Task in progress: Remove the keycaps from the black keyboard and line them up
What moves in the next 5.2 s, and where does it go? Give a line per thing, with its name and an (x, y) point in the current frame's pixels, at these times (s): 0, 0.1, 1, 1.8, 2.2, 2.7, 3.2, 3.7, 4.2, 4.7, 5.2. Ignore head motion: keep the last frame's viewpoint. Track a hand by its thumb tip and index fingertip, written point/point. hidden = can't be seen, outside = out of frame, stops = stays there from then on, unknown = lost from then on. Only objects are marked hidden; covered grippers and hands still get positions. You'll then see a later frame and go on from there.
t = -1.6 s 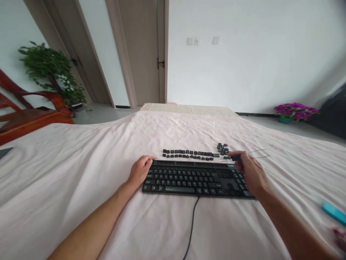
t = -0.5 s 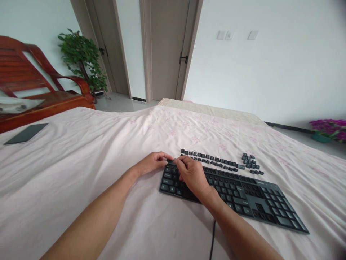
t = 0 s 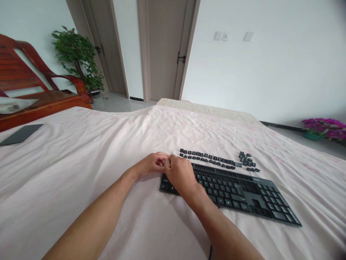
wire keycap puller: (170, 162) (168, 160) (178, 163) (191, 153) (192, 155) (198, 141) (188, 142) (185, 142) (196, 136) (193, 157) (185, 162)
wide black keycap: hidden hidden hidden (168, 161) (185, 154) (189, 144) (182, 147) stops
left hand: (168, 170)/(170, 168) (168, 171)/(168, 171) (172, 168)/(171, 169) (170, 166)/(170, 155) (184, 161)/(183, 143) (173, 145)/(172, 142) (171, 146)/(172, 145) (172, 148)/(173, 146) (173, 148)/(174, 147) (176, 154)/(178, 157) (174, 167)/(179, 166)
right hand: (169, 159)/(169, 164) (168, 159)/(169, 164) (172, 158)/(172, 161) (187, 151)/(180, 144) (188, 156)/(184, 156) (193, 145)/(191, 144) (187, 146)/(185, 146) (184, 146)/(183, 146) (192, 132)/(188, 140) (187, 155)/(184, 158) (176, 160)/(174, 167)

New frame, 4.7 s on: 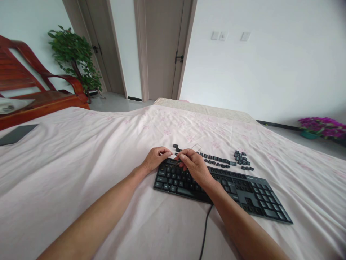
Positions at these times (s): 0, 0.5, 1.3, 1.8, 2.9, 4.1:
wire keycap puller: (187, 156) (178, 161) (182, 163) (188, 160) (190, 145) (187, 143)
left hand: (171, 153)/(173, 156) (168, 165)/(173, 165) (171, 170)/(173, 166) (171, 162)/(174, 156) (171, 157)/(170, 144) (168, 155)/(171, 151)
right hand: (181, 153)/(178, 157) (170, 159)/(168, 166) (176, 159)/(171, 165) (181, 158)/(175, 160) (184, 148)/(183, 149) (184, 146)/(183, 146)

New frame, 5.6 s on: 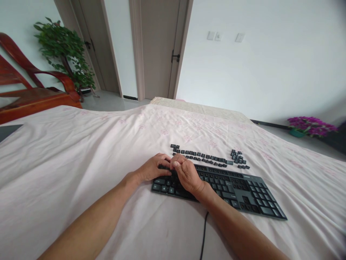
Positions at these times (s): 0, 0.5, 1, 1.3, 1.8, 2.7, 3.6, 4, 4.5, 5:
wire keycap puller: (180, 165) (185, 166) (178, 158) (180, 157) (191, 143) (190, 144) (188, 161) (184, 164) (184, 168) (192, 172)
small black keycap: hidden hidden hidden (174, 161) (183, 147) stops
left hand: (172, 174)/(174, 172) (174, 171)/(176, 167) (172, 163)/(171, 149) (174, 165)/(172, 148) (166, 156)/(168, 149) (166, 156)/(169, 152) (173, 167)/(177, 166) (176, 175)/(178, 171) (178, 175)/(179, 172) (179, 173)/(180, 170)
right hand: (175, 161)/(172, 170) (183, 163)/(177, 169) (177, 159)/(176, 161) (179, 158)/(179, 161) (186, 145)/(187, 147) (184, 145)/(186, 147) (182, 159)/(181, 165) (176, 162)/(177, 170) (175, 167)/(176, 175) (186, 167)/(182, 174)

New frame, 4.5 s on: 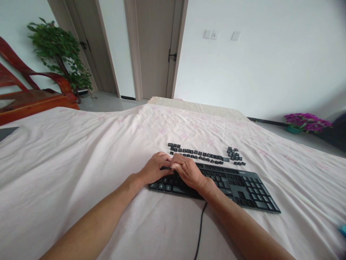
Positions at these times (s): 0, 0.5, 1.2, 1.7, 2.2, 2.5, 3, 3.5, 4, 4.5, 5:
wire keycap puller: (180, 165) (187, 169) (178, 160) (195, 143) (192, 142) (192, 142) (195, 137) (192, 157) (185, 163) (190, 170) (198, 169)
small black keycap: hidden hidden (171, 160) (186, 145) (183, 147) stops
left hand: (175, 173)/(176, 170) (175, 171)/(177, 167) (171, 162)/(171, 147) (166, 156)/(166, 144) (165, 155)/(166, 147) (165, 155)/(167, 148) (165, 155)/(168, 151) (173, 164)/(175, 164) (177, 174)/(178, 169) (181, 172)/(179, 173) (178, 170)/(182, 165)
right hand: (171, 165)/(172, 172) (182, 165)/(179, 172) (175, 161)/(175, 162) (189, 145)/(190, 146) (187, 147)/(187, 147) (187, 147)/(187, 147) (191, 133)/(188, 141) (185, 155)/(184, 163) (176, 161)/(179, 168) (183, 165)/(182, 173) (190, 162)/(185, 169)

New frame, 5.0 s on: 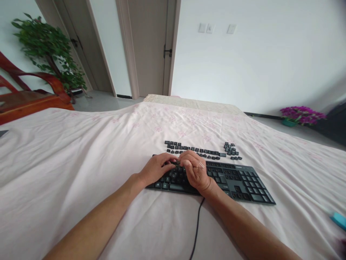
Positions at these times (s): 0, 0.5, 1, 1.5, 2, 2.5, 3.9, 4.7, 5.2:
wire keycap puller: (194, 165) (176, 180) (183, 155) (182, 156) (178, 161) (182, 155) (193, 137) (195, 155) (189, 162)
small black keycap: hidden (169, 179) (175, 159) (173, 158) (171, 158) (175, 155) (184, 145) stops
left hand: (174, 167)/(178, 162) (172, 162)/(176, 158) (173, 164)/(175, 155) (172, 161)/(173, 157) (170, 161)/(169, 157) (170, 161)/(170, 152) (165, 152)/(166, 151) (174, 156)/(180, 156) (178, 168)/(183, 168)
right hand: (185, 159)/(181, 166) (175, 177)/(170, 178) (179, 158)/(178, 160) (176, 157)/(175, 160) (177, 160)/(174, 160) (180, 155)/(179, 155) (187, 138)/(188, 141) (189, 155)/(185, 160) (183, 159)/(182, 165)

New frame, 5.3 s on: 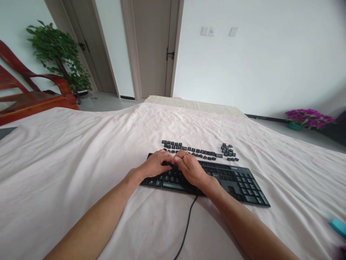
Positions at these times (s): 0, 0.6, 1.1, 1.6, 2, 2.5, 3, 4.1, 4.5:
wire keycap puller: (181, 160) (187, 163) (188, 160) (176, 157) (196, 140) (193, 140) (192, 141) (194, 138) (201, 137)
small black keycap: hidden hidden hidden (170, 155) (187, 142) (185, 144) stops
left hand: (172, 168)/(177, 167) (176, 168)/(177, 167) (171, 159)/(172, 146) (172, 159)/(172, 145) (162, 149)/(163, 141) (161, 149)/(162, 144) (161, 149)/(163, 145) stops
right hand: (176, 157)/(175, 164) (183, 159)/(179, 167) (185, 157)/(180, 159) (175, 158)/(175, 159) (190, 143)/(190, 143) (187, 144)/(187, 144) (186, 144)/(187, 144) (189, 137)/(189, 142) (199, 130)/(191, 139)

